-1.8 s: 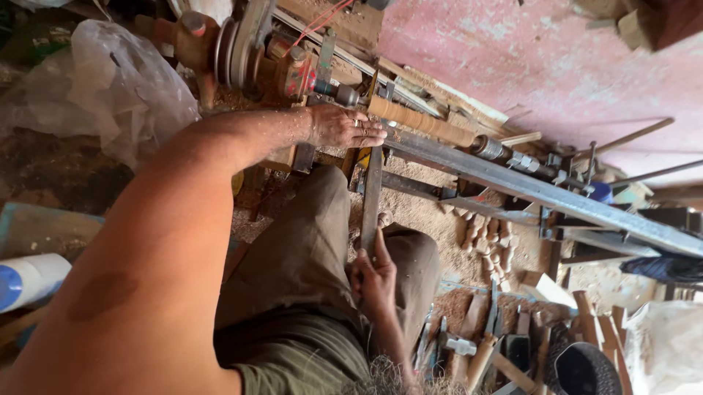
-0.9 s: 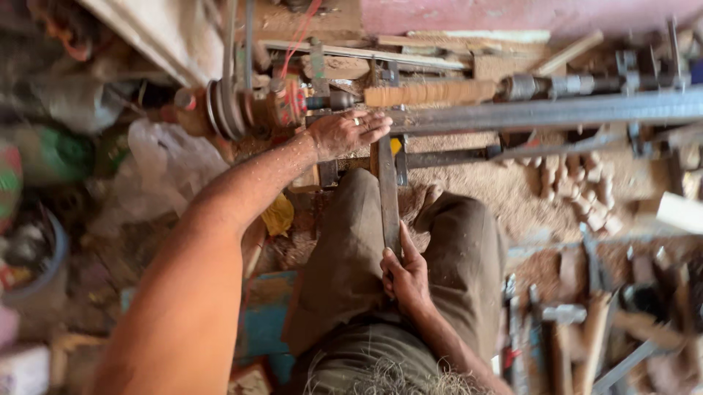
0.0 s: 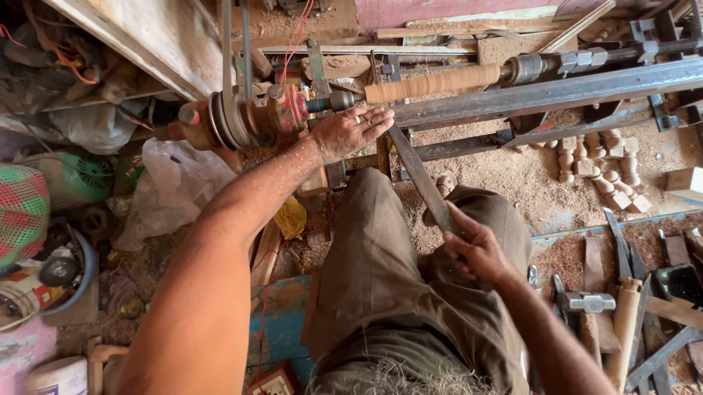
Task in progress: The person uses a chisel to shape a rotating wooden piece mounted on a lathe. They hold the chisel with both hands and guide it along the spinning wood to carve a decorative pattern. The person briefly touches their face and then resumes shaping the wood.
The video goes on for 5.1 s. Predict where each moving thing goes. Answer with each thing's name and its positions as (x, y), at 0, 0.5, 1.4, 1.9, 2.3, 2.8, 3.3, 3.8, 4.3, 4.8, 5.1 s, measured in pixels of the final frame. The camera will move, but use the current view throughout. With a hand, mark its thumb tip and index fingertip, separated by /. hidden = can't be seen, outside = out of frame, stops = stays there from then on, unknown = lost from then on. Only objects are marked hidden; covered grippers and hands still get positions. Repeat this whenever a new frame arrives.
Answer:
long flat metal chisel: (421, 179) (430, 165) (399, 182) (422, 175) (411, 185) (412, 183) (407, 185) (405, 181) (415, 181) (407, 186) (403, 187)
left hand: (360, 125)/(392, 118) (359, 126)/(384, 117) (357, 129)/(383, 118) (361, 131)/(390, 122) (363, 143)/(387, 131) (361, 132)/(386, 127) (361, 134)/(385, 123) (361, 127)/(385, 119) (360, 131)/(385, 124) (356, 132)/(382, 127) (353, 131)/(382, 128)
right hand: (447, 237)/(448, 202) (473, 214)/(462, 185) (410, 241)/(420, 207) (457, 231)/(455, 197) (433, 249)/(438, 215) (436, 244)/(439, 209) (427, 244)/(431, 210) (421, 244)/(428, 210) (440, 240)/(441, 206) (427, 249)/(432, 214) (420, 250)/(427, 216)

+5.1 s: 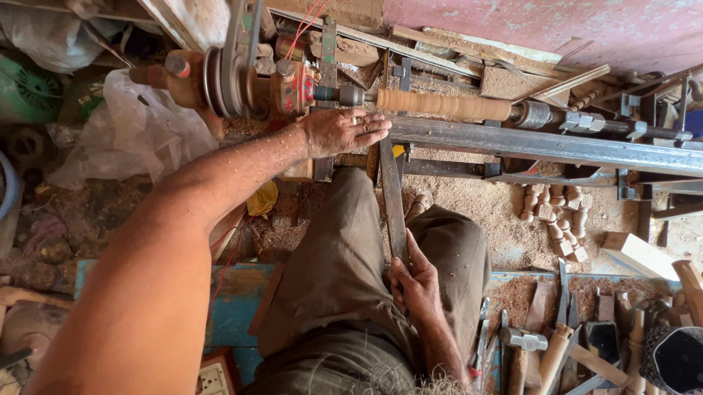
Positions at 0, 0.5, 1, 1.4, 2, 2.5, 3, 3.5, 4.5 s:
long flat metal chisel: (392, 195) (383, 193) (378, 191) (379, 198) (399, 200) (406, 195) (401, 193) (375, 193) (390, 196)
right hand: (393, 261)/(407, 229) (379, 257)/(397, 227) (364, 256)/(387, 226) (365, 263)/(385, 232) (402, 262)/(415, 229) (416, 257)/(424, 224) (410, 261)/(419, 228) (358, 257)/(380, 227) (387, 260)/(402, 230)

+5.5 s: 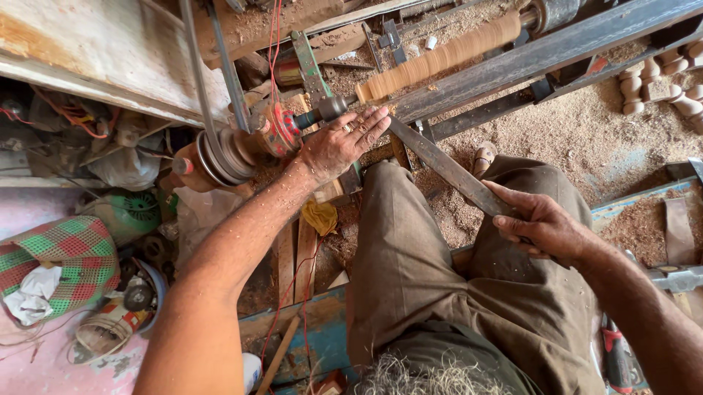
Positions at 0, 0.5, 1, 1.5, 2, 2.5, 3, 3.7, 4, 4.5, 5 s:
long flat metal chisel: (448, 169) (438, 176) (401, 185) (395, 188) (432, 172) (437, 179) (446, 168) (481, 133) (477, 127) (451, 152) (438, 165)
left hand: (362, 136)/(386, 117) (359, 133)/(383, 115) (363, 126)/(385, 108) (368, 124)/(389, 106) (369, 122)/(392, 104) (374, 123)/(406, 115) (390, 117)/(416, 104) (395, 114)/(418, 95) (395, 111)/(416, 91) (394, 111)/(407, 97) (392, 107)/(410, 96)
right hand: (496, 221)/(485, 183) (480, 235)/(472, 192) (409, 257)/(423, 217) (393, 256)/(412, 218) (463, 238)/(461, 196) (462, 250)/(471, 208) (473, 241)/(480, 199) (550, 181)/(529, 145) (549, 171)/(529, 136) (490, 225)/(489, 184) (456, 237)/(465, 197)

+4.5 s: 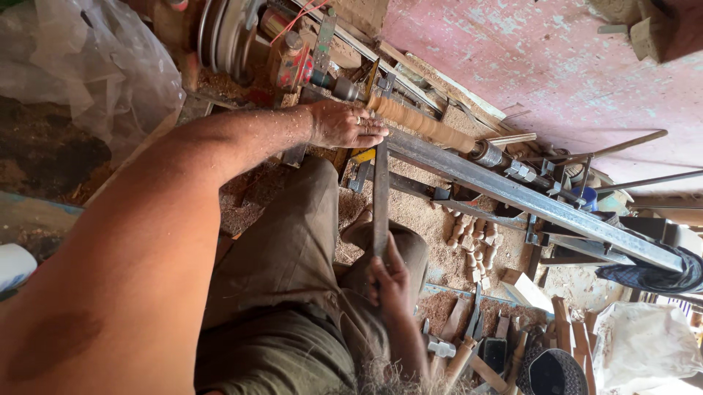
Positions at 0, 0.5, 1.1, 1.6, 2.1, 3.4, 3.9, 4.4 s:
long flat metal chisel: (381, 193) (367, 196) (376, 205) (396, 206) (383, 204) (420, 199) (382, 198) (401, 208)
left hand: (364, 135)/(379, 134) (365, 131)/(383, 135) (380, 144)/(402, 150) (379, 142)/(402, 147) (383, 142)/(412, 151) (387, 138)/(409, 144) (389, 137)/(406, 141) (382, 152)/(423, 157)
right hand: (375, 260)/(388, 232) (345, 255)/(367, 231) (353, 260)/(374, 238) (397, 269)/(406, 245) (357, 259)/(378, 240) (435, 252)/(430, 226) (366, 257)/(382, 234) (384, 265)/(401, 243)

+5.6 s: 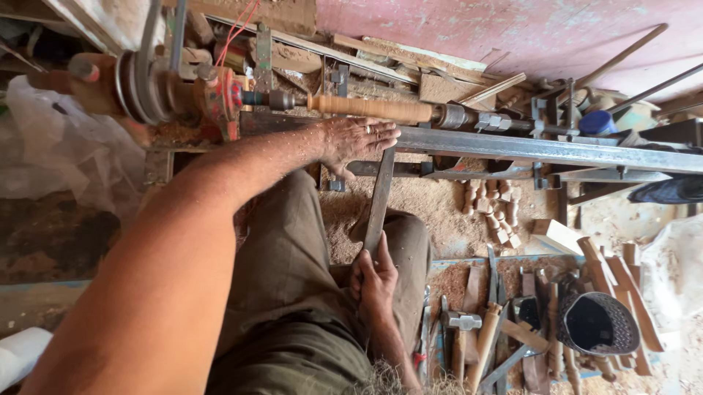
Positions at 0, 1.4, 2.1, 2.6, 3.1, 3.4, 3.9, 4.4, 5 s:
long flat metal chisel: (381, 196) (385, 194) (426, 194) (416, 191) (388, 194) (406, 195) (402, 199) (395, 198) (423, 194)
left hand: (347, 181)/(390, 141) (384, 138)/(408, 135) (383, 138)/(405, 136) (380, 142)/(402, 133) (383, 131)/(409, 132) (383, 132)/(408, 132) (381, 139)/(404, 139) stops
right hand: (362, 254)/(381, 229) (367, 251)/(385, 227) (450, 250)/(448, 226) (434, 254)/(436, 232) (371, 250)/(390, 227) (411, 255)/(419, 231) (402, 259)/(412, 233) (386, 259)/(399, 233) (444, 250)/(442, 224)

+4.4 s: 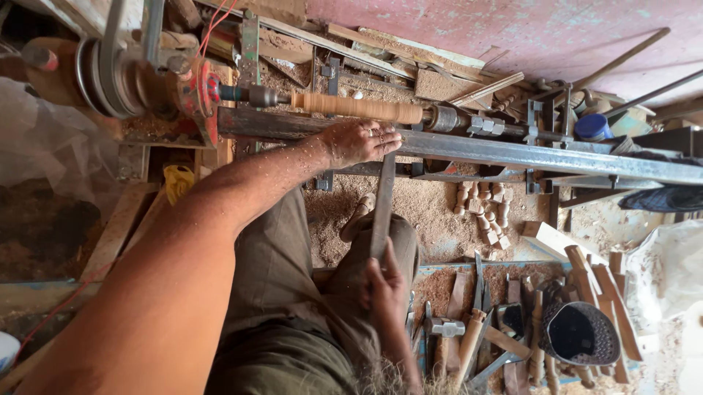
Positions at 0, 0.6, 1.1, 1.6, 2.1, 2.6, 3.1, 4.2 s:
long flat metal chisel: (383, 201) (412, 198) (381, 203) (412, 197) (370, 200) (400, 202) (364, 201) (375, 199)
right hand: (371, 263)/(386, 236) (431, 255)/(431, 228) (370, 265)/(384, 238) (430, 257)/(434, 232) (348, 256)/(369, 233) (408, 261)/(415, 234) (342, 257)/(363, 234) (358, 259)/(377, 236)

